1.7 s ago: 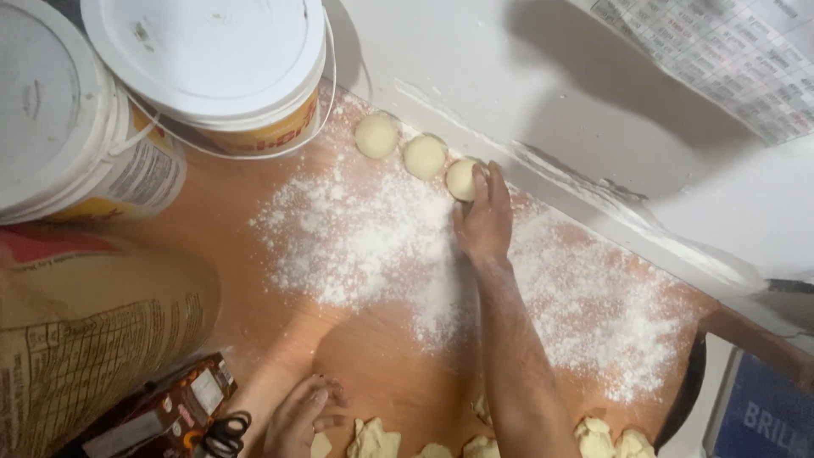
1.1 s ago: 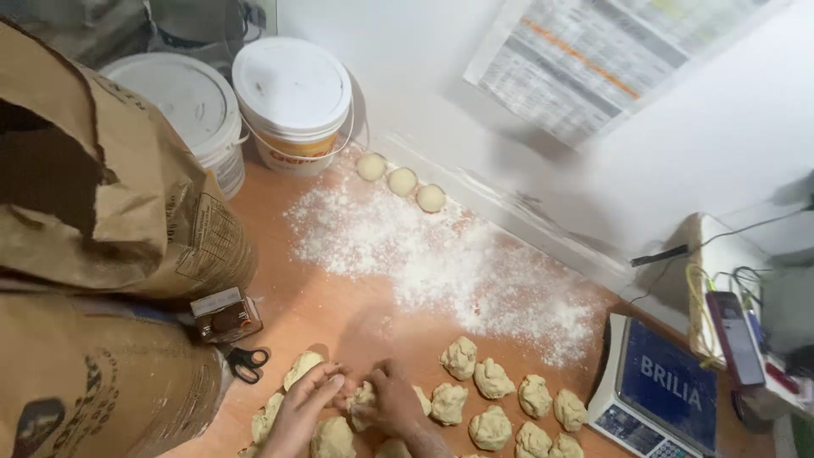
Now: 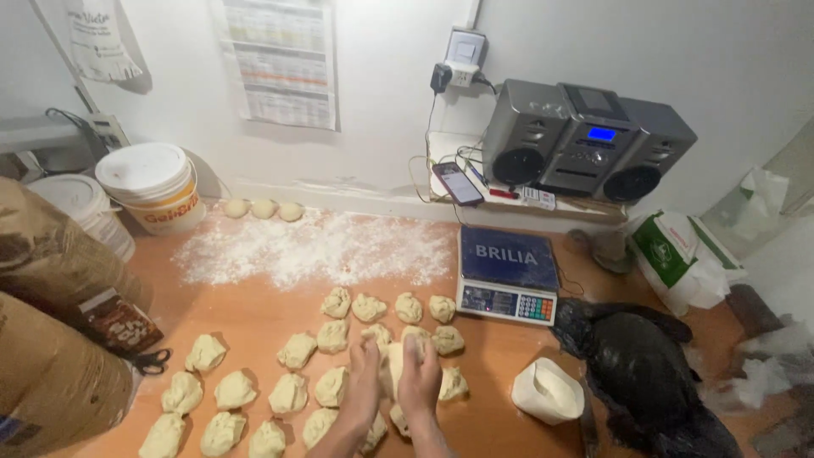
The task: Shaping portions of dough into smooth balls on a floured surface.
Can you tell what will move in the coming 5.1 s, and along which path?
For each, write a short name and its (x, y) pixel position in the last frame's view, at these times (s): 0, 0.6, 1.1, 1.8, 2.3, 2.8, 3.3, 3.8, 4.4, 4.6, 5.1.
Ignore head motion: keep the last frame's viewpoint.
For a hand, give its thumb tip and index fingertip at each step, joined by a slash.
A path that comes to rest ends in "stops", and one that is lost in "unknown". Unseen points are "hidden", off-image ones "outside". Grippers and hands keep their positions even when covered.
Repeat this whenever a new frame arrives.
pale dough portion: (394, 366) (376, 371) (344, 367) (361, 370) (386, 368) (416, 382) (381, 365) (417, 354) (402, 360) (388, 369) (370, 391)
left hand: (368, 346)/(377, 347) (359, 336)/(371, 351) (328, 333)/(343, 338) (339, 336)/(361, 341) (353, 354)/(372, 362) (393, 353)/(413, 342) (364, 325)/(408, 320) (378, 315)/(418, 307) (356, 316)/(399, 301) (341, 308)/(388, 296) (345, 303)/(397, 291)
right hand: (406, 342)/(400, 353) (393, 341)/(386, 342) (348, 343)/(352, 337) (386, 335)/(379, 348) (395, 350)/(396, 350) (435, 364)/(416, 359) (363, 403)/(401, 345) (390, 358)/(424, 312) (380, 367)/(392, 333) (371, 376)/(390, 341) (329, 405)/(363, 359)

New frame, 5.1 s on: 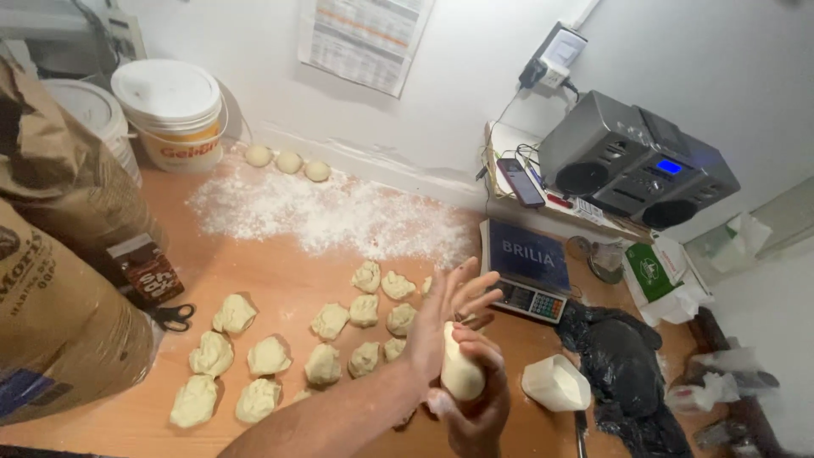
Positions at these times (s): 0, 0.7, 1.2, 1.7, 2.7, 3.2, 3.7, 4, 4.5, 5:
pale dough portion: (460, 366) (507, 367) (521, 398) (517, 402) (492, 392) (517, 402) (645, 415) (509, 389) (514, 388) (551, 435)
left hand: (441, 278)/(482, 272) (460, 306)/(508, 304) (481, 320)/(512, 305) (481, 332)/(512, 318) (444, 318)/(490, 310) (474, 325)/(508, 318) (467, 309)/(489, 304) (486, 329)/(515, 323) (462, 318)/(502, 309) (435, 346)/(439, 325)
right hand: (437, 378)/(468, 337) (473, 378)/(494, 341) (489, 410)/(513, 362) (493, 427)/(517, 374) (463, 399)/(488, 363) (509, 412)/(524, 382) (598, 392)/(581, 366) (507, 397)/(514, 356) (477, 412)/(501, 361) (516, 413)/(546, 407)

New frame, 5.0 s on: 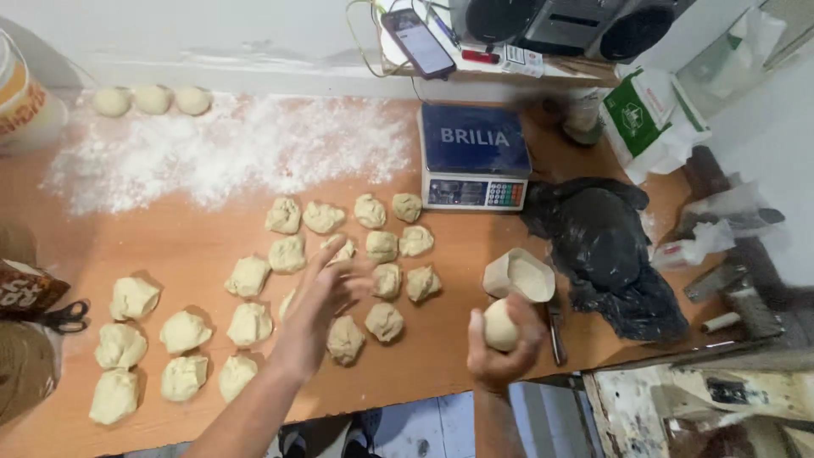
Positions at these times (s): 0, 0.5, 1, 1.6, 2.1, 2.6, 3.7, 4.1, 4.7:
pale dough portion: (501, 326) (453, 276) (283, 178) (249, 72) stops
pale dough portion: (284, 215) (284, 215) (284, 215) (284, 215) (284, 215) (296, 217) (384, 276) (428, 304) (374, 323)
left hand: (329, 264)/(351, 234) (333, 284)/(345, 281) (236, 199)/(272, 200) (204, 268)/(222, 264) (198, 256)/(214, 254) (263, 249)/(272, 245) (367, 261)/(384, 269) (388, 281)/(391, 276) (346, 279)/(360, 284)
right hand: (467, 307)/(499, 295) (453, 263)/(459, 262) (296, 156)/(285, 159) (258, 86)/(263, 66) (274, 154)/(282, 151) (297, 235)/(312, 228) (412, 258)/(410, 252) (446, 272)/(423, 277) (408, 281)/(391, 277)

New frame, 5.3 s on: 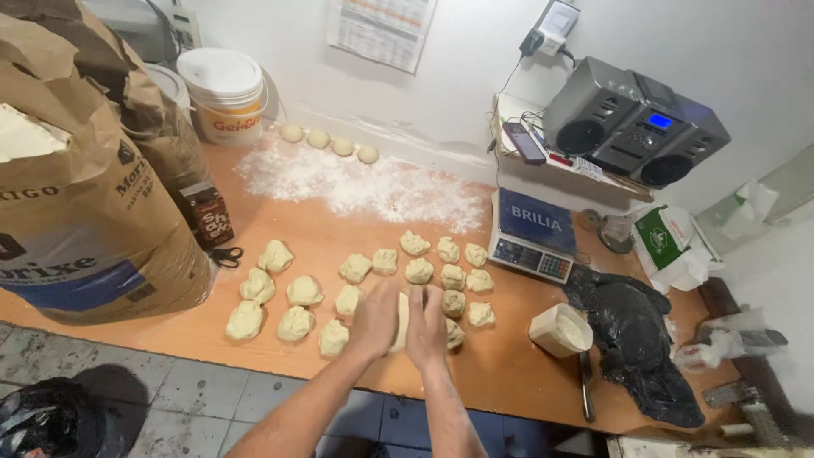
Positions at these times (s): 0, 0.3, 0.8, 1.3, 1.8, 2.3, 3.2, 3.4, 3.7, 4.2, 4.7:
pale dough portion: (399, 321) (385, 323) (385, 332) (416, 306) (463, 282) (502, 270) (463, 289) (465, 294) (452, 293) (447, 311) (481, 288)
left hand: (391, 281)/(393, 294) (369, 284)/(379, 290) (367, 286)/(378, 297) (400, 279)/(416, 288) (440, 233)/(456, 221) (480, 226)/(507, 225) (431, 240)/(480, 236) (419, 241)/(469, 234) (404, 247)/(454, 238) (409, 227)/(459, 217) (452, 230)/(493, 219)
right hand: (420, 296)/(409, 296) (422, 291)/(410, 285) (418, 290)/(396, 295) (433, 300)/(430, 290) (483, 280)/(477, 254) (507, 270)/(523, 239) (450, 294)/(471, 265) (431, 304)/(456, 272) (413, 304)/(444, 270) (421, 321)/(451, 280) (472, 303)/(494, 267)

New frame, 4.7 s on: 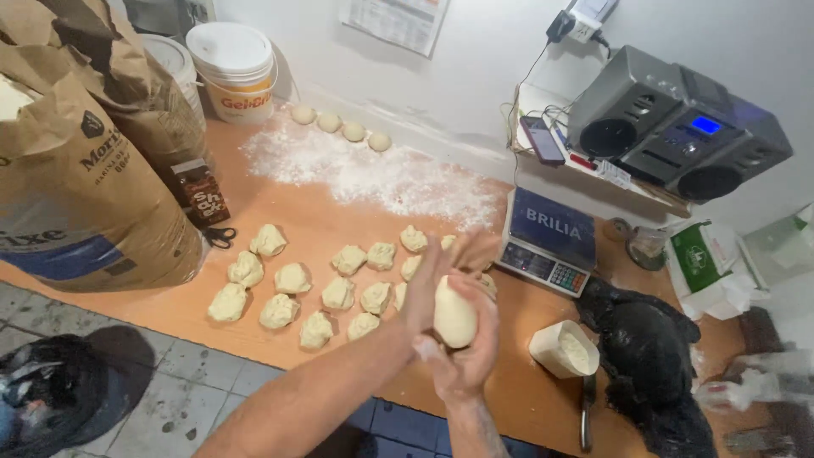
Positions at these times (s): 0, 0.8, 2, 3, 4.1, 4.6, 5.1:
pale dough portion: (454, 312) (473, 329) (406, 338) (440, 334) (388, 323) (521, 357) (488, 374)
left hand: (426, 244)/(478, 234) (428, 286)/(477, 281) (389, 264)/(447, 265) (418, 258)/(463, 262) (383, 258)/(411, 266) (375, 272)/(389, 284) (368, 346)/(370, 345)
right hand: (437, 330)/(469, 290) (436, 353)/(462, 315) (379, 348)/(411, 311) (423, 350)/(449, 309) (426, 316)/(408, 292) (514, 352)/(528, 346) (477, 373)/(492, 374)

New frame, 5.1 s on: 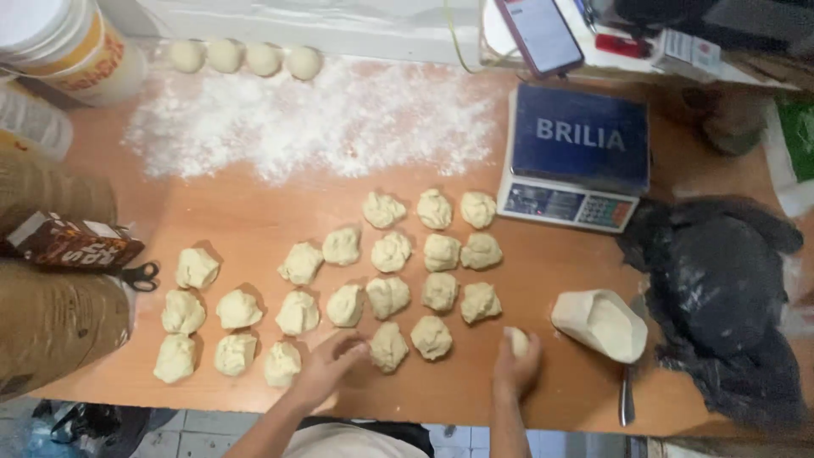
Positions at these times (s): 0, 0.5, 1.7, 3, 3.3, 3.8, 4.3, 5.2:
pale dough portion: (516, 342) (364, 211) (325, 65) stops
lumpy dough portion: (383, 209) hidden (372, 228) (387, 268) (387, 254) (373, 264) (332, 289) (401, 282)
left hand: (362, 356)/(368, 343) (337, 210)/(359, 206) (282, 271)/(292, 262) (366, 247)/(385, 258) (364, 240)/(370, 242) (336, 231)/(365, 242) (304, 243)/(332, 257) (365, 260)/(394, 270)
right hand: (503, 334)/(522, 330) (358, 216)/(371, 190) (361, 227)/(374, 208) (407, 264)/(401, 259) (404, 249)/(411, 262) (397, 244)/(390, 247) (353, 263)/(351, 263) (442, 250)/(429, 246)

